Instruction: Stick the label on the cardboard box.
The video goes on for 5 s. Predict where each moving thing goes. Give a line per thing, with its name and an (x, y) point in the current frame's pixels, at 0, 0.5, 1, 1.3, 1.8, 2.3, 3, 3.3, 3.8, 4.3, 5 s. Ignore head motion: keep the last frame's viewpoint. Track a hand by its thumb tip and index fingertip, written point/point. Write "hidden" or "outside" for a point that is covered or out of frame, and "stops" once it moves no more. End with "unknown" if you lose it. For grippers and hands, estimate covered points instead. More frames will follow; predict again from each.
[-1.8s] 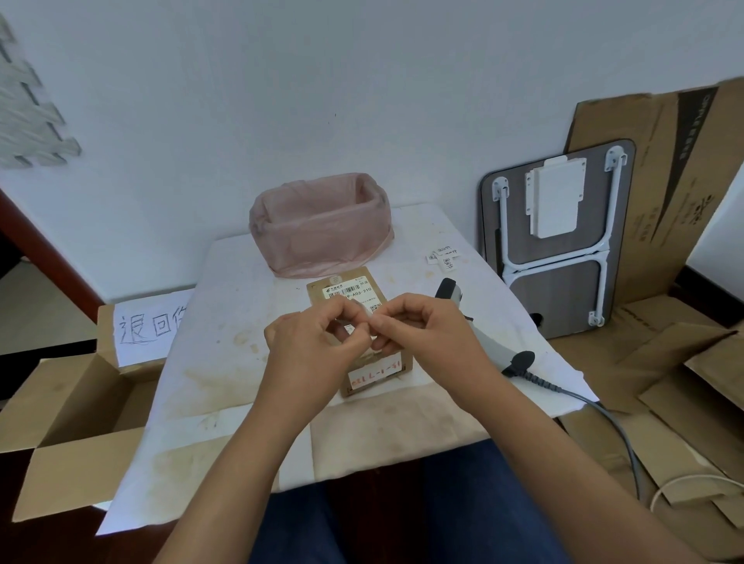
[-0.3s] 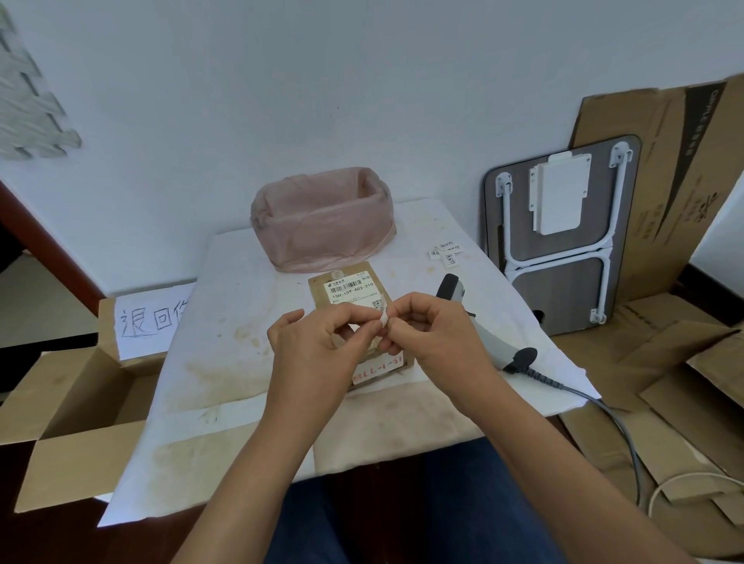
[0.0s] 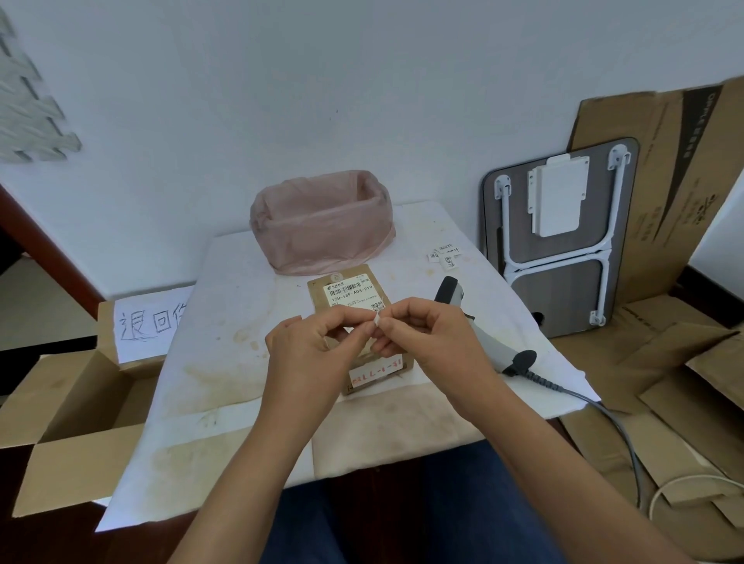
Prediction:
small white handwritten sticker label: (377, 317) (382, 317) (379, 310) (378, 318) (377, 314) (365, 314) (363, 333) (350, 324) (304, 291) (281, 272) (305, 262)
white sticker backing paper: hidden hidden hidden hidden hidden hidden (378, 331) (394, 311) (348, 220) (333, 201) hidden
left hand: (382, 313)/(385, 307) (382, 318)/(388, 314) (377, 315)/(379, 310) (378, 315)/(380, 318) (379, 322)/(376, 332) (370, 323)/(372, 332) (355, 328)/(359, 338) (338, 322)/(340, 333) (295, 293)/(300, 301) (275, 273)/(278, 280) (299, 263)/(302, 271)
right hand: (381, 322)/(373, 325) (383, 325)/(379, 330) (383, 321)/(377, 325) (379, 323)/(378, 328) (380, 329)/(380, 334) (372, 320)/(372, 327) (386, 319)/(386, 327) (404, 301)/(406, 308) (364, 229)/(356, 219) (349, 198)/(343, 203) (341, 201)/(329, 203)

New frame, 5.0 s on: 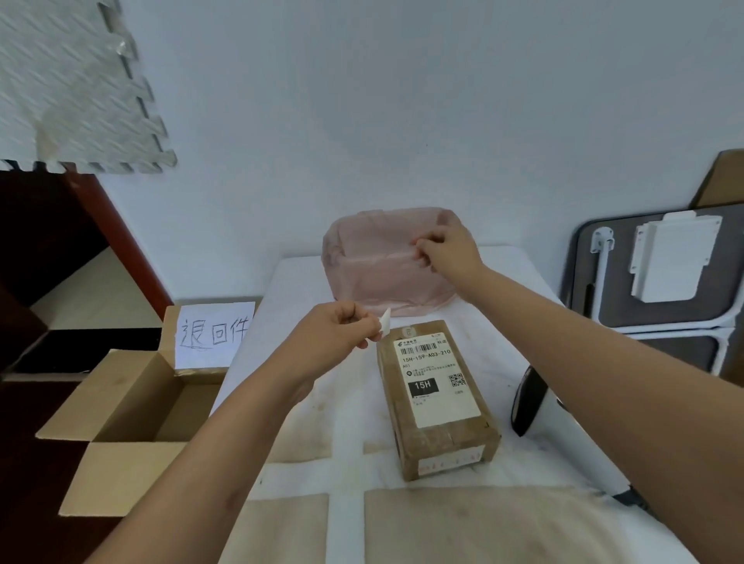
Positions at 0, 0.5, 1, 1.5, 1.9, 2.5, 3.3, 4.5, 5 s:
small white handwritten sticker label: (385, 322) (452, 368) (475, 383) (476, 372) (465, 358) (425, 370) (427, 374) (426, 374) (429, 380)
left hand: (378, 323)/(380, 332) (439, 380)/(435, 392) (451, 381)/(439, 394) (443, 359)/(439, 372) (412, 348)/(417, 347) (408, 381)/(405, 351) (408, 382)/(410, 359) (403, 393)/(422, 388) (396, 398)/(416, 390)
right hand: (424, 247)/(411, 249) (450, 324)/(437, 351) (480, 377)/(474, 364) (486, 365)/(489, 352) (481, 357)/(486, 352) (441, 355)/(443, 347) (443, 361)/(443, 349) (437, 365)/(440, 354) (439, 366)/(444, 347)

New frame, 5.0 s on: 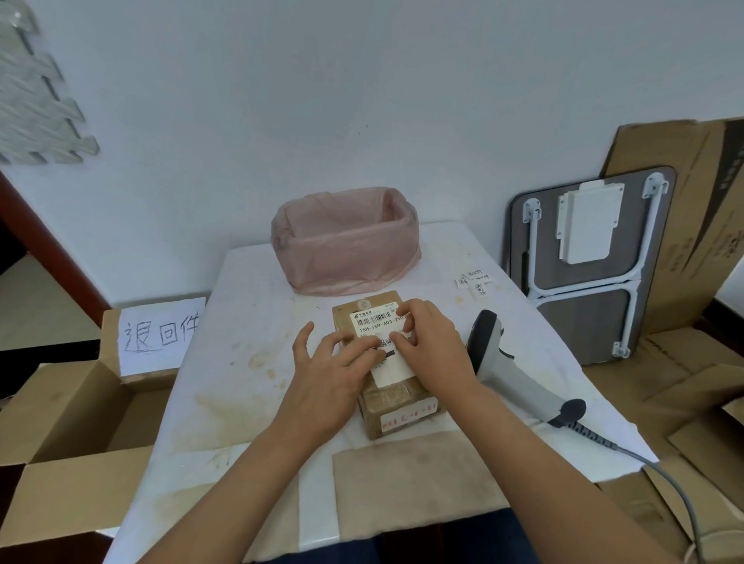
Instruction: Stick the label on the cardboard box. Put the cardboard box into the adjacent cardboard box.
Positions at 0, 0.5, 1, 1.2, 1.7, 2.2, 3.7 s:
small cardboard parcel box: (389, 363) (389, 363) (389, 363) (389, 363) (389, 363) (389, 363) (93, 375)
small white handwritten sticker label: (386, 344) (385, 346) (385, 344) (388, 343) (386, 343) (388, 344) (79, 366)
left hand: (356, 364)/(374, 355) (360, 364)/(376, 357) (362, 364)/(377, 357) (363, 364)/(379, 357) (362, 365)/(378, 357) (359, 360)/(376, 355) (84, 394)/(68, 393)
right hand: (394, 330)/(397, 313) (406, 338)/(387, 330) (408, 340)/(393, 325) (414, 341)/(399, 330) (417, 360)/(404, 354) (418, 390)/(395, 366) (225, 378)/(204, 379)

